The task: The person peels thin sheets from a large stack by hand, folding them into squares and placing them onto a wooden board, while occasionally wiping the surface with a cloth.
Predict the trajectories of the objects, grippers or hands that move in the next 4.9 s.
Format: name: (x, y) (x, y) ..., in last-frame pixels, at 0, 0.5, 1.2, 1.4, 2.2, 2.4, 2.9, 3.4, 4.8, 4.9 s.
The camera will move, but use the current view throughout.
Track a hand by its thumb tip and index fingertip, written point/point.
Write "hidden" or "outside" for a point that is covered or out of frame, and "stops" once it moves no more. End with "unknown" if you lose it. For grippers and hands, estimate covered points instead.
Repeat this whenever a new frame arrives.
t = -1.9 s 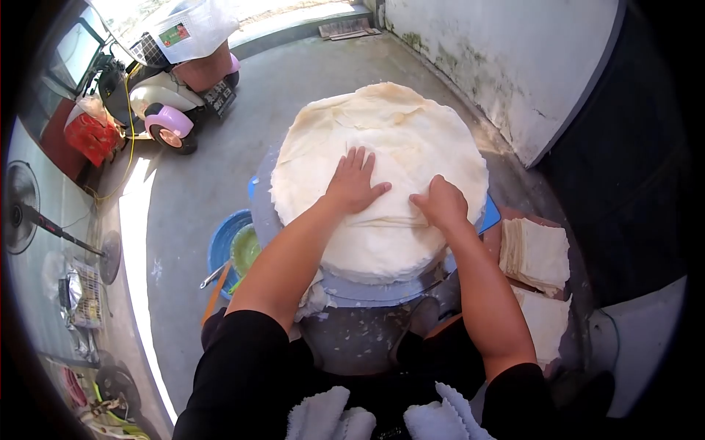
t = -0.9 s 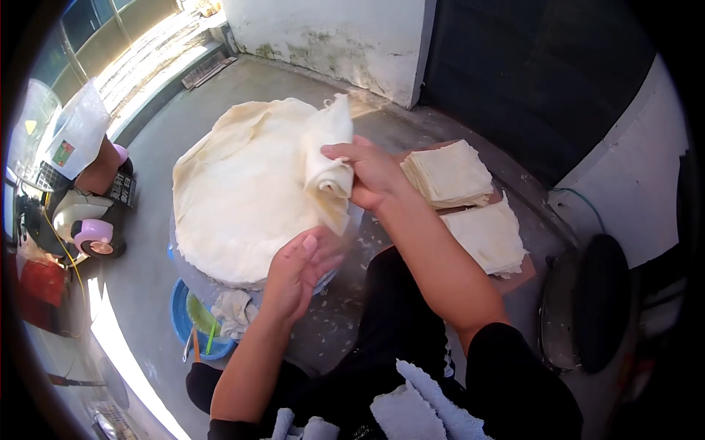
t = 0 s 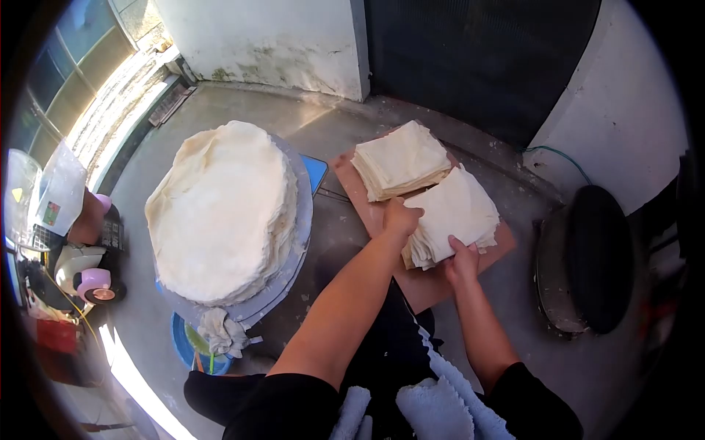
thin cream dough sheet: (452, 214) (445, 216) (437, 213) (425, 229) hidden hidden hidden (420, 227) stops
thin cream dough sheet: (218, 211) (218, 211) (218, 211) (218, 211) (223, 218) (224, 217) (198, 224) (212, 226) (89, 253) (92, 229)
left hand: (422, 210)/(408, 203) (395, 205)/(392, 194) (430, 250)/(434, 231) (405, 259)/(413, 231) (199, 314)/(194, 303) (198, 312)/(194, 302) (187, 275)/(165, 254) (199, 260)/(197, 253) (57, 294)/(47, 273) (58, 275)/(54, 261)
right hand: (450, 237)/(458, 224) (452, 265)/(457, 255) (448, 217)/(451, 195) (438, 194)/(441, 178) (203, 153)/(193, 154) (204, 151)/(199, 151) (202, 205)/(200, 206) (230, 216)/(201, 211) (72, 41)/(84, 48) (79, 35)/(90, 40)

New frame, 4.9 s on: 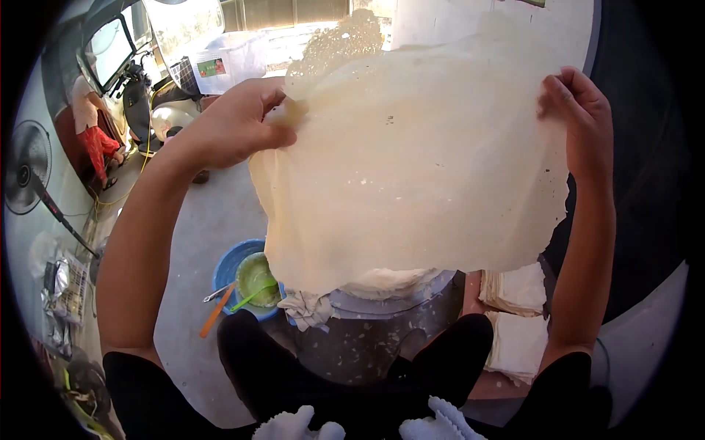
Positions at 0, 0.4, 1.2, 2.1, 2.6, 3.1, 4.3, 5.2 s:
thin cream dough sheet: (410, 163) (399, 145) (375, 232) (372, 207) (372, 205) (368, 202) (362, 209) (367, 195)
left hand: (294, 133)/(299, 118) (301, 76)/(299, 75) (297, 281)/(307, 274) (303, 249)/(297, 243) (295, 248)/(291, 246) (289, 242)/(281, 232) (296, 246)/(292, 245) (289, 210)/(295, 213)
right hand: (550, 77)/(545, 87) (503, 57)/(501, 65) (462, 257)/(462, 254) (458, 210)/(461, 207) (455, 221)/(459, 218) (465, 217)/(468, 216) (358, 187)/(349, 181) (314, 204)/(321, 207)

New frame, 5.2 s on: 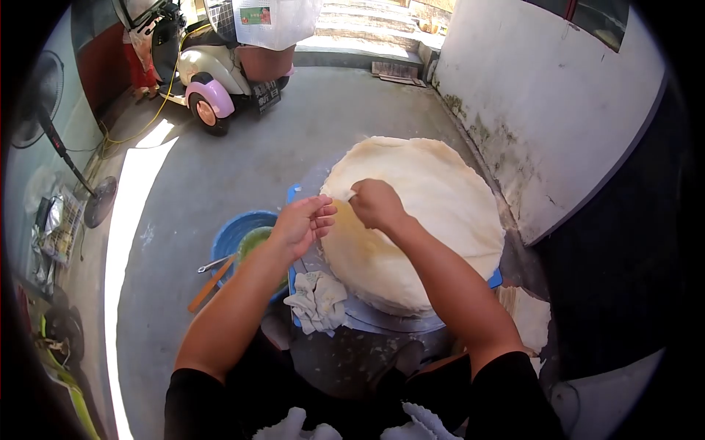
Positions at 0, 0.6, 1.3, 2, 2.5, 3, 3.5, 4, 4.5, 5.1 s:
thin cream dough sheet: (414, 200) (449, 156) (420, 236) (410, 229) (404, 227) (400, 231) (391, 233) (387, 231) (384, 227) (385, 221)
left hand: (324, 199)/(330, 203) (358, 194)/(382, 203) (452, 291)/(449, 262) (434, 284)/(431, 270) (431, 281)/(428, 272) (418, 280)/(413, 274) (331, 228)/(323, 237) (318, 233)/(319, 238) (323, 234)/(322, 236) (328, 225)/(326, 228)
right hand: (354, 198)/(360, 202) (561, 159)/(553, 152) (497, 243)/(490, 237) (446, 241)/(435, 225) (466, 217)/(451, 212) (456, 213)/(461, 205) (423, 247)/(435, 223) (423, 255)/(425, 247) (411, 259)/(415, 259) (341, 224)/(343, 223)

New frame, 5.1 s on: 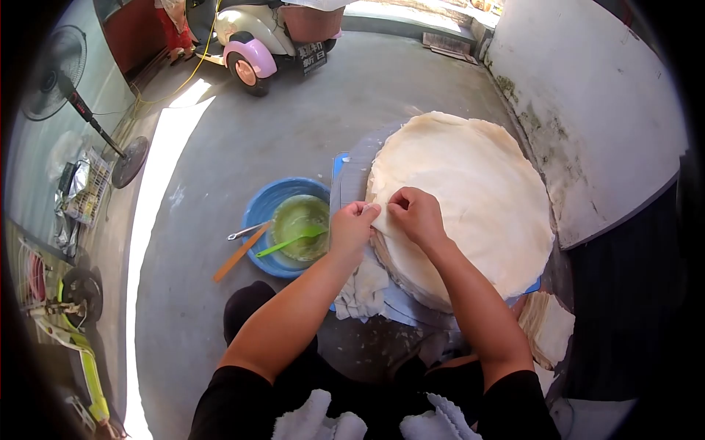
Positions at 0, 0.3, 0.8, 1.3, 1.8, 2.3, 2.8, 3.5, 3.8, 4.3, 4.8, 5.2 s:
thin cream dough sheet: (441, 209) (438, 208) (439, 206) (440, 208) (454, 224) (512, 240) (500, 239) (490, 234) (483, 231) (558, 288) (595, 375) (533, 391)
left hand: (378, 206)/(375, 208) (379, 205)/(377, 207) (378, 206)/(378, 207) (376, 206)/(374, 206) (380, 203)/(372, 204) (509, 252)/(508, 248) (497, 229)/(500, 201) (472, 250)/(474, 213) (449, 257)/(458, 217) (415, 274)/(425, 242) (436, 296)/(455, 269) (430, 299)/(446, 278)
right hand: (393, 206)/(395, 205) (390, 204)/(394, 203) (392, 205)/(398, 206) (401, 244)/(407, 252) (459, 284)/(457, 281) (523, 247)/(514, 252) (501, 262)/(500, 253) (497, 256)/(504, 253) (489, 250)/(494, 248) (555, 252)/(549, 241) (591, 384)/(596, 377) (520, 403)/(523, 400)

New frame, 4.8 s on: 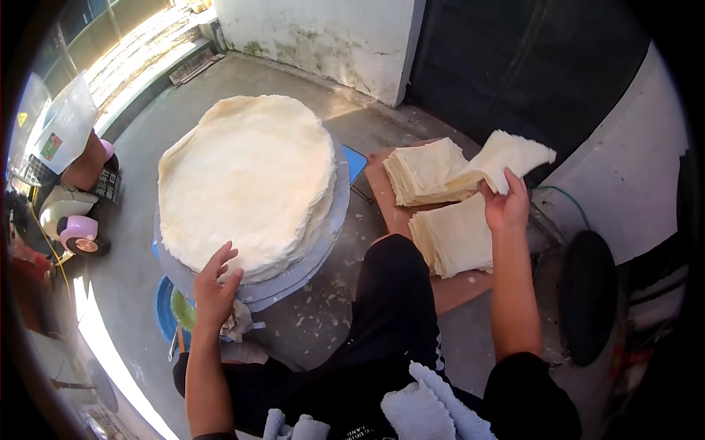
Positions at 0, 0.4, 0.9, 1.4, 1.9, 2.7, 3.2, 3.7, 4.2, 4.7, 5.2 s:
thin cream dough sheet: (501, 159) (475, 226) (468, 231) (470, 230) (454, 247) stops
off-white wiping cloth: (237, 321) (237, 321) (237, 321) (237, 321) (237, 321) (210, 328) (217, 348) outside outside outside outside
left hand: (238, 272)/(230, 243) (241, 277)/(236, 253) (239, 285)/(235, 263) (239, 288)/(233, 269) (218, 285)/(212, 273) (200, 319)/(198, 318) (210, 339)/(205, 320) outside outside outside outside/(194, 421)
right hand: (507, 170)/(507, 159) (474, 246)/(477, 240) (478, 259)/(483, 260) (433, 222)/(433, 204) (414, 203)/(415, 187) (224, 322)/(211, 297) (226, 328)/(230, 331) (277, 419)/(248, 433) outside outside outside

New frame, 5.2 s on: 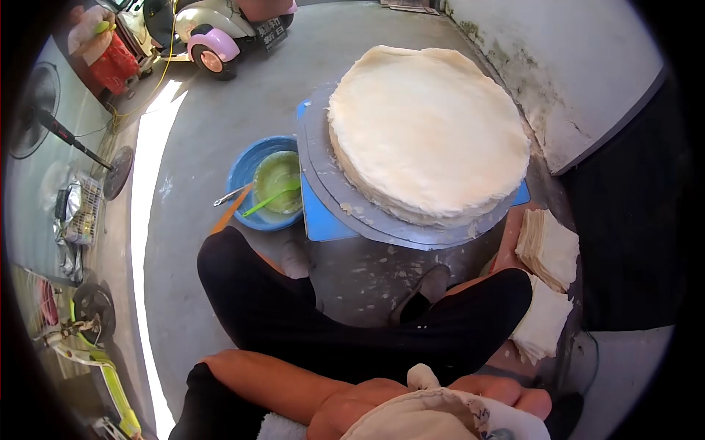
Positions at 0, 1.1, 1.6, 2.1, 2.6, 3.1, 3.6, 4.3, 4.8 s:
off-white wiping cloth: (441, 414) (394, 417) (346, 400) (414, 404) (340, 249) (331, 205) (329, 212) stops
left hand: (350, 385)/(476, 355) (378, 408)/(378, 399) outside/(356, 421) (445, 436)/(437, 414) (327, 281)/(327, 265) (316, 217)/(327, 196) (370, 151)/(364, 149) (387, 187)/(391, 171) (387, 198)/(396, 180)
right hand: outside/(447, 439) outside/(381, 392) (344, 434)/outside outside/(407, 432) (342, 270)/(340, 250) (339, 236)/(338, 214) (470, 151)/(467, 148) (468, 65)/(467, 64) (462, 70)/(464, 69)

